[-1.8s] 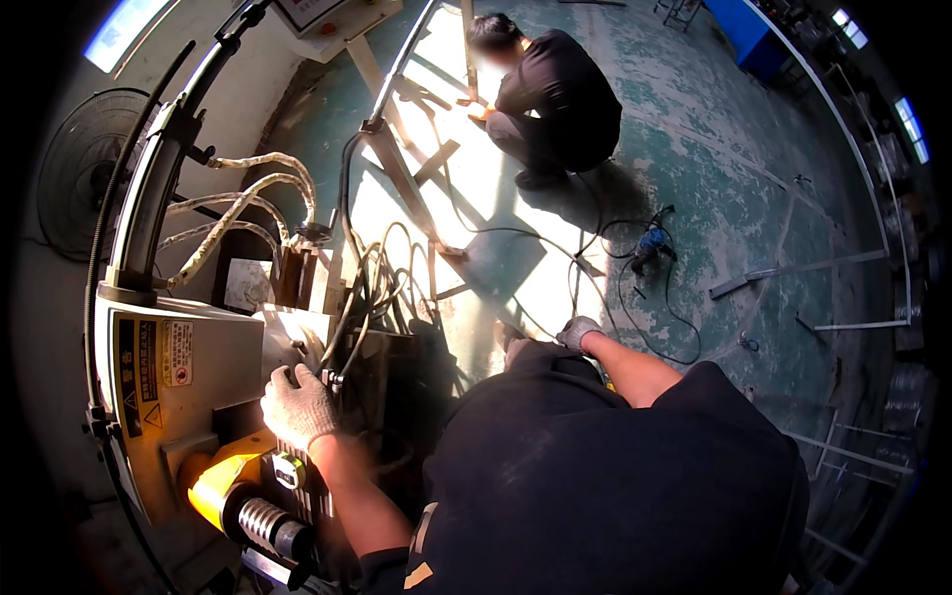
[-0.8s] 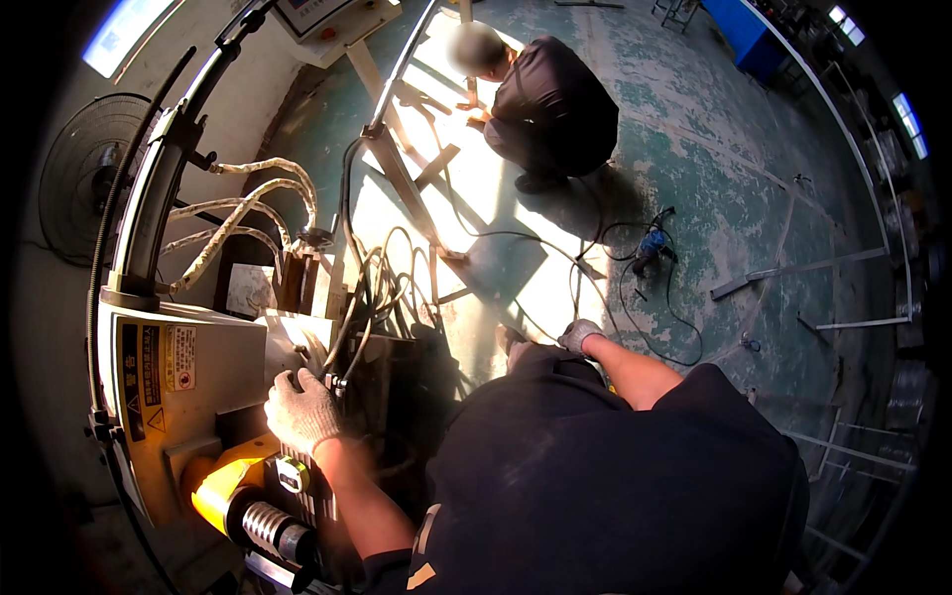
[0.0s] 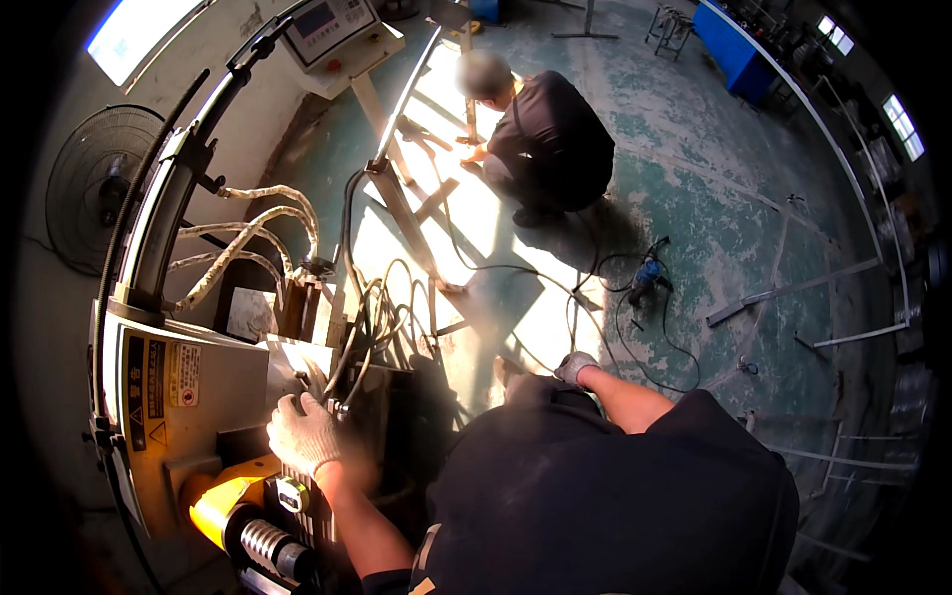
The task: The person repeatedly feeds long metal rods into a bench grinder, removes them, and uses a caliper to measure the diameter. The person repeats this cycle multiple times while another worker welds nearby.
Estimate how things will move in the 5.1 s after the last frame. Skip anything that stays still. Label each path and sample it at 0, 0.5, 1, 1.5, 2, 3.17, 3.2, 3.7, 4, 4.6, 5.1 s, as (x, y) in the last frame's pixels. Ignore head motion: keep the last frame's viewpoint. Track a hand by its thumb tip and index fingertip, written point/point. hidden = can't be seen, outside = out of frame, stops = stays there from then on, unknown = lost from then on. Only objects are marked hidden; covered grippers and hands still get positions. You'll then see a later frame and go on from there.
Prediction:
left hand: (304, 396)/(289, 401) (304, 396)/(289, 402) (304, 396)/(289, 402) (303, 395)/(290, 401) (303, 395)/(290, 402) (303, 395)/(291, 402) (303, 395)/(290, 402) (303, 395)/(290, 402) (302, 395)/(289, 401) (291, 401)/(280, 403) (383, 213)/(373, 209)
right hand: (556, 374)/(563, 370) (558, 374)/(563, 372) (557, 373)/(562, 371) (554, 374)/(560, 370) (554, 373)/(560, 370) (547, 363)/(553, 361) (547, 363)/(553, 360) (544, 362)/(550, 359) (550, 365)/(557, 364) (580, 372)/(588, 375) (577, 277)/(580, 279)

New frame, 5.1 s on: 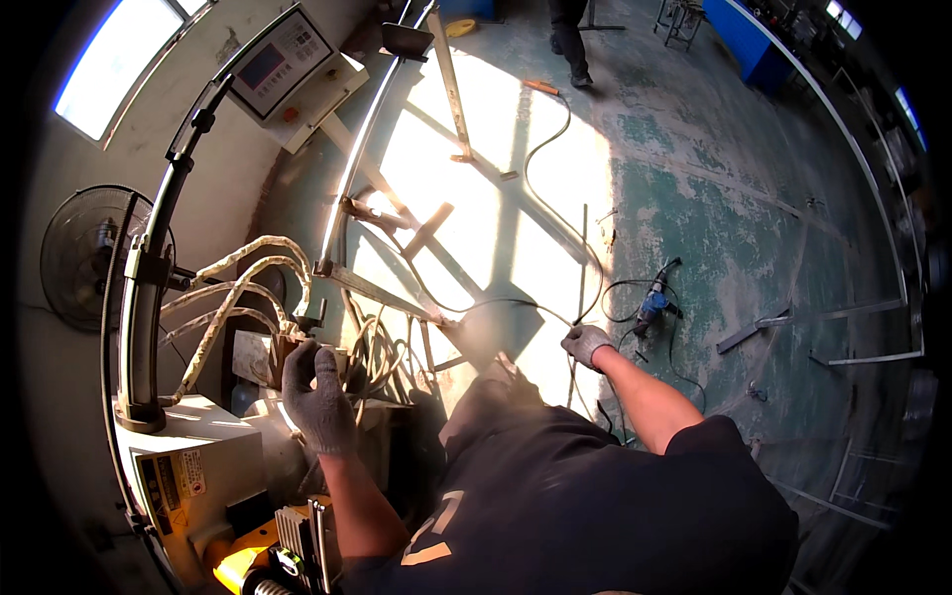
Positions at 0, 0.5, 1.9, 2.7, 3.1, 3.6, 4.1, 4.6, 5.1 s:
left hand: (322, 352)/(315, 343) (367, 136)/(356, 138) (403, 48)/(390, 52) stops
right hand: (563, 343)/(569, 342) (510, 154)/(514, 154) (397, 62)/(390, 64) stops

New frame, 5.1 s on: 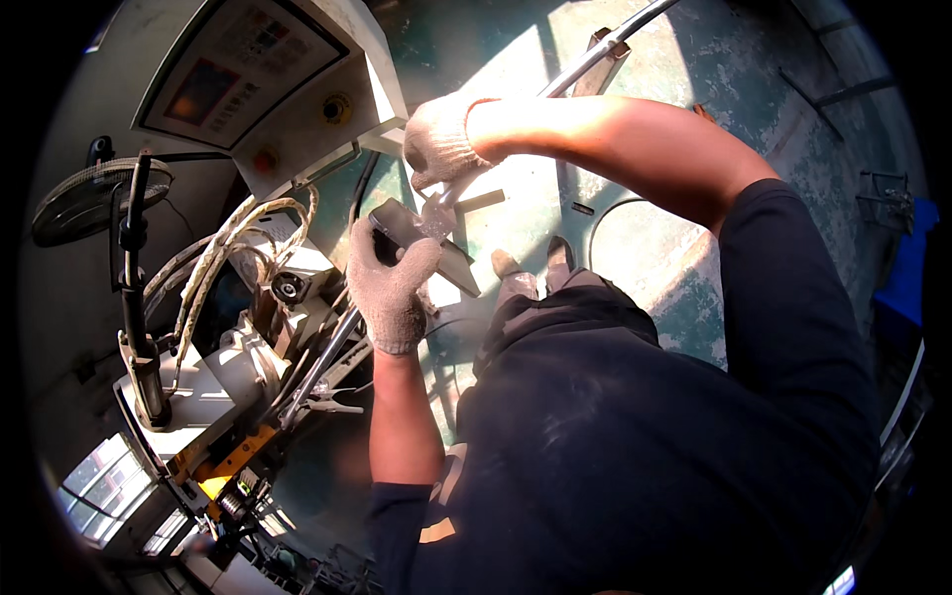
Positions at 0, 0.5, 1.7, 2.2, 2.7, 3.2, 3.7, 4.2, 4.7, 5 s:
small metal hex key: (421, 195) (428, 173) (401, 195) (370, 191) (392, 162) hidden hidden hidden (431, 197) (429, 198)
left hand: (430, 245)/(408, 223) (427, 238)/(412, 225) (442, 227)/(412, 217) (442, 229)/(413, 215) (444, 235)/(415, 213) (444, 236)/(415, 210) (457, 265)/(432, 248) (452, 249)/(442, 237) (437, 246)/(436, 230) (443, 247)/(434, 233)
right hand: (429, 182)/(437, 170) (466, 134)/(497, 130) (385, 110)/(407, 147) (392, 190)/(388, 179) (407, 163)/(419, 182) (461, 173)/(452, 165) (467, 190)/(471, 181) (448, 170)/(438, 166) (429, 188)/(429, 187) (430, 193)/(428, 194)

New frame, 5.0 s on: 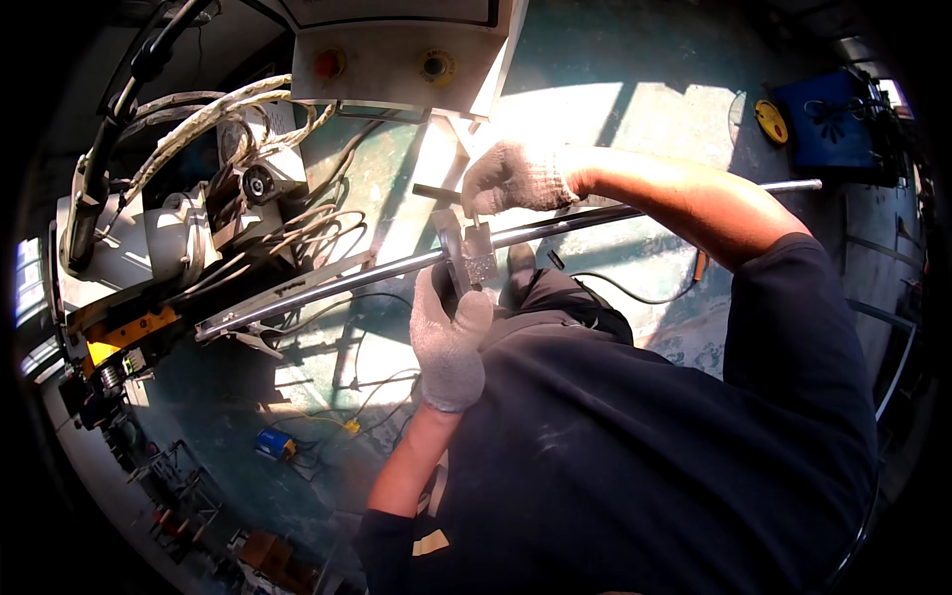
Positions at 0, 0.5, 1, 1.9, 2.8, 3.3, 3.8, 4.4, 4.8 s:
dark metal stop plate with clamp block: (464, 259) (464, 257) (463, 257) (465, 256) (464, 254) (465, 256) (459, 259) (442, 291) (442, 291)
left hand: (477, 288)/(466, 259) (477, 288)/(470, 264) (487, 280)/(484, 254) (483, 289)/(481, 268) (490, 283)/(482, 253) (486, 288)/(474, 260) (489, 284)/(481, 266) (384, 368)/(387, 359) (305, 430)/(307, 422)
right hand: (480, 215)/(474, 211) (479, 210)/(475, 212) (496, 205)/(480, 206) (484, 208)/(478, 206) (495, 206)/(485, 211) (492, 208)/(494, 208) (499, 196)/(518, 196) (531, 205)/(512, 142) (315, 464)/(310, 454)

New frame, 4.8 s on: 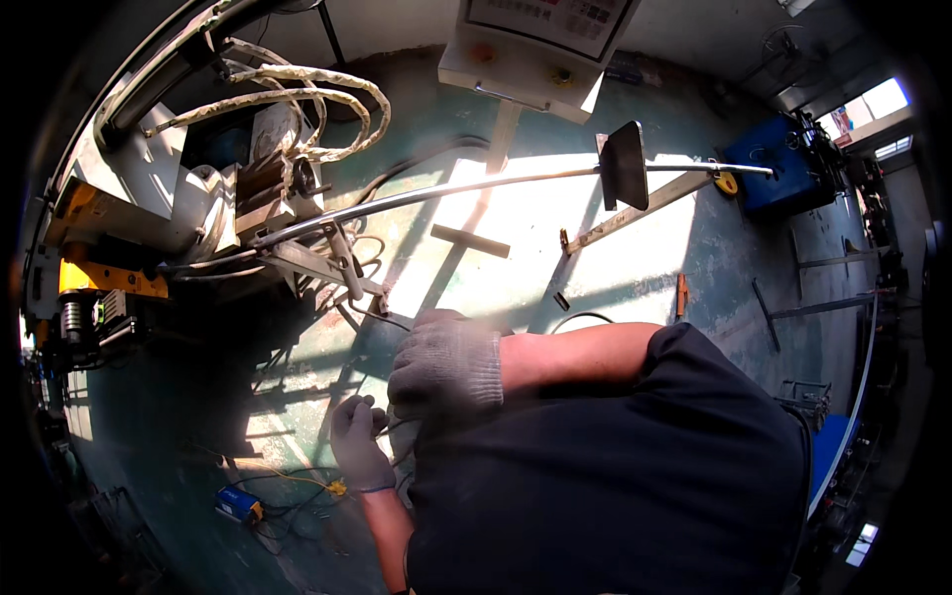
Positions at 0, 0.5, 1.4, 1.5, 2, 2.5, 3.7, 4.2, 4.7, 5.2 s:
green and silver tape measure: (112, 306) (112, 306) (119, 341) (129, 353) (146, 352) (140, 350) (138, 361) stops
left hand: (363, 404)/(364, 396) (204, 434)/(197, 427) (113, 366)/(97, 334) (121, 375)/(107, 336) (128, 372)/(132, 335) (125, 371)/(126, 338) (117, 374)/(125, 357) (120, 358)/(132, 354) (124, 372)/(133, 353) (121, 368)/(128, 348)
right hand: (424, 407)/(417, 394) (218, 383)/(221, 373) (116, 355)/(115, 333) (117, 374)/(114, 353) (124, 378)/(133, 346) (120, 351)/(130, 349) (119, 359)/(124, 356) (117, 369)/(120, 358) (121, 360)/(133, 354) (123, 361)/(129, 361)

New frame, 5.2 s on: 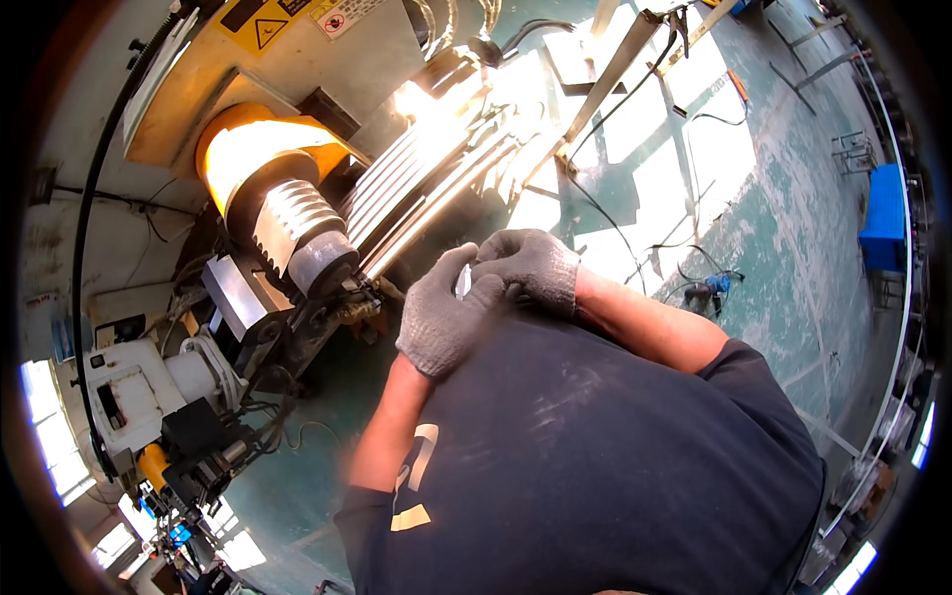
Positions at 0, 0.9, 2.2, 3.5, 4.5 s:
green and silver tape measure: (464, 283) (395, 306) hidden hidden hidden
left hand: (486, 281)/(469, 248) (410, 307)/(406, 285) (363, 303)/(363, 305) (345, 287)/(332, 293) (349, 291)/(331, 294)
right hand: (477, 271)/(482, 269) (529, 197)/(521, 207) (620, 56)/(613, 75) (661, 14)/(657, 25) (661, 23)/(657, 32)

